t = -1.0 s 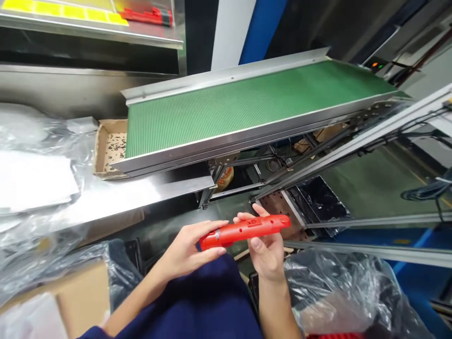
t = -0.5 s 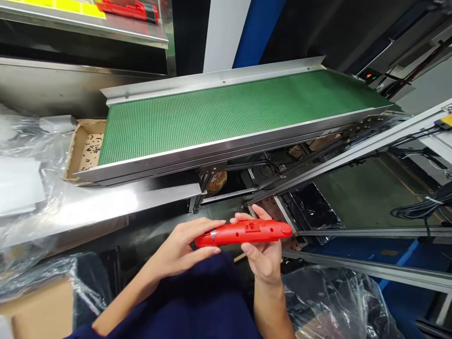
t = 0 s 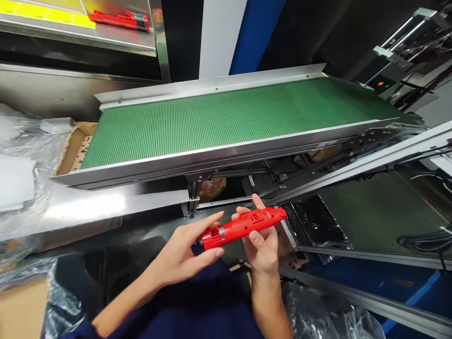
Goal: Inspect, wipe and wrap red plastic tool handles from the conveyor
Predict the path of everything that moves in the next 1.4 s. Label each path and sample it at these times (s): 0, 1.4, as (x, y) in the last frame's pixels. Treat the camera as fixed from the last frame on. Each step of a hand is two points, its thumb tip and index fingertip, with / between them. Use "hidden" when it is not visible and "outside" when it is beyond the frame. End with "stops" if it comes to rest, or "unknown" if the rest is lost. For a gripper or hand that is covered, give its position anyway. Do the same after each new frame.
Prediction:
red plastic tool handle with black band: (244, 227) (284, 207)
left hand: (220, 248)/(224, 215) (273, 208)/(273, 201)
right hand: (252, 232)/(256, 198) (280, 214)/(277, 200)

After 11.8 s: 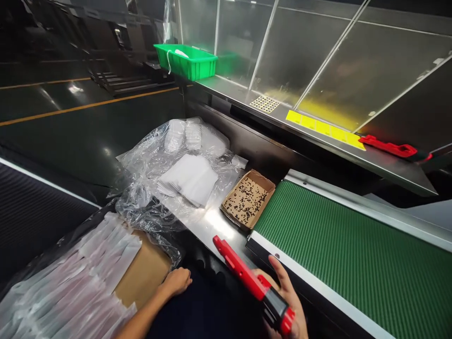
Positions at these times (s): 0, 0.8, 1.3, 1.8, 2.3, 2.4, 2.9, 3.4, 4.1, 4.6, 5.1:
red plastic tool handle with black band: (254, 283) (267, 236) (256, 206) (251, 197) (251, 196) (252, 197) (243, 190) (236, 183) (241, 189) (243, 190) (242, 198)
left hand: (192, 277)/(190, 287) (271, 234)/(269, 227) (263, 211)/(265, 202) (257, 199)/(257, 193) (258, 202)/(255, 193) (259, 202)/(255, 194) (252, 189)/(247, 185) (236, 179)/(234, 182) (246, 191)/(242, 183) (245, 193)/(244, 187) (251, 204)/(251, 192)
right hand: (299, 330)/(272, 262) (324, 264)/(299, 245) (275, 219)/(271, 213) (273, 209)/(267, 206) (273, 198)/(265, 199) (272, 199)/(265, 199) (264, 194)/(267, 199) (269, 183)/(269, 189) (264, 192)/(257, 195) (266, 195)/(261, 200) (265, 199)/(259, 200)

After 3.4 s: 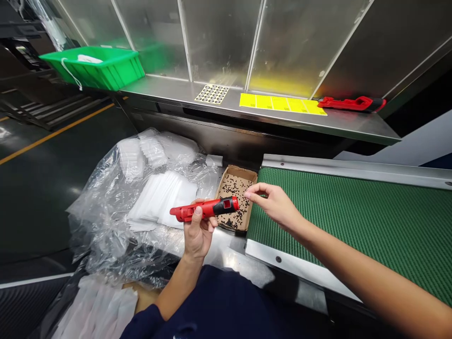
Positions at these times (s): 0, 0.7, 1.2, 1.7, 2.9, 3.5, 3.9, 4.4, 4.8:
red plastic tool handle with black band: (205, 209) (211, 219) (213, 219) (217, 225) (208, 219) (211, 220) (210, 222) (202, 216) (202, 219)
left hand: (201, 208)/(204, 206) (214, 224)/(211, 208) (216, 224)/(215, 211) (229, 231)/(223, 218) (222, 226)/(210, 212) (223, 228)/(213, 213) (225, 230)/(214, 216) (215, 222)/(207, 209) (212, 226)/(202, 211)
right hand: (243, 194)/(246, 197) (238, 214)/(232, 217) (240, 217)/(239, 221) (244, 215)/(239, 216) (234, 210)/(229, 212) (235, 214)/(232, 215) (236, 218)/(231, 219) (244, 212)/(249, 212) (234, 217)/(234, 215)

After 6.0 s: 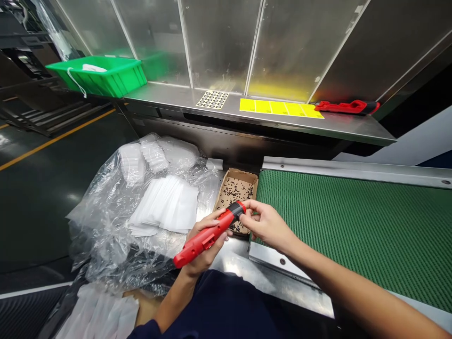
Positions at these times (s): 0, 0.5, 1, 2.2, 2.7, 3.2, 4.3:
red plastic tool handle with black band: (210, 234) (197, 215) (181, 207) (185, 221) (181, 205) (187, 206) (183, 208)
left hand: (224, 235)/(218, 224) (202, 222)/(197, 204) (185, 210)/(185, 200) (200, 220)/(190, 210) (183, 208)/(183, 197) (186, 211)/(189, 198) (186, 210)/(188, 199)
right hand: (239, 219)/(236, 213) (227, 230)/(226, 192) (212, 210)/(220, 200) (217, 208)/(210, 208) (222, 204)/(225, 215) (205, 226)/(204, 208) (212, 228)/(205, 200)

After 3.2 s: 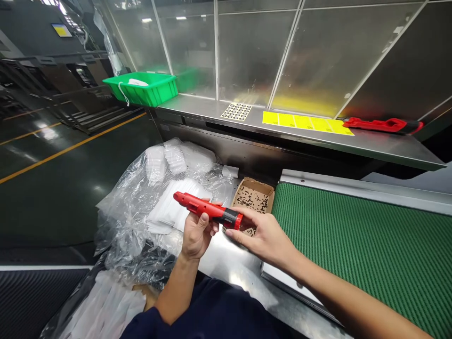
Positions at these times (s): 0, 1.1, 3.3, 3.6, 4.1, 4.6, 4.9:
red plastic tool handle with black band: (208, 210) (203, 211) (191, 214) (221, 217) (255, 234) (247, 227) (246, 228)
white sponge block: hidden hidden (234, 164) (261, 185) (317, 231) (287, 328) (266, 326)
left hand: (208, 215)/(210, 202) (209, 214)/(208, 203) (192, 207)/(199, 212) (219, 206)/(231, 226) (250, 218)/(268, 214) (249, 222)/(253, 204) (258, 238)/(258, 208)
right hand: (224, 232)/(223, 214) (230, 235)/(224, 206) (237, 171)/(235, 163) (261, 177)/(249, 179) (326, 250)/(312, 214) outside outside/(248, 299)

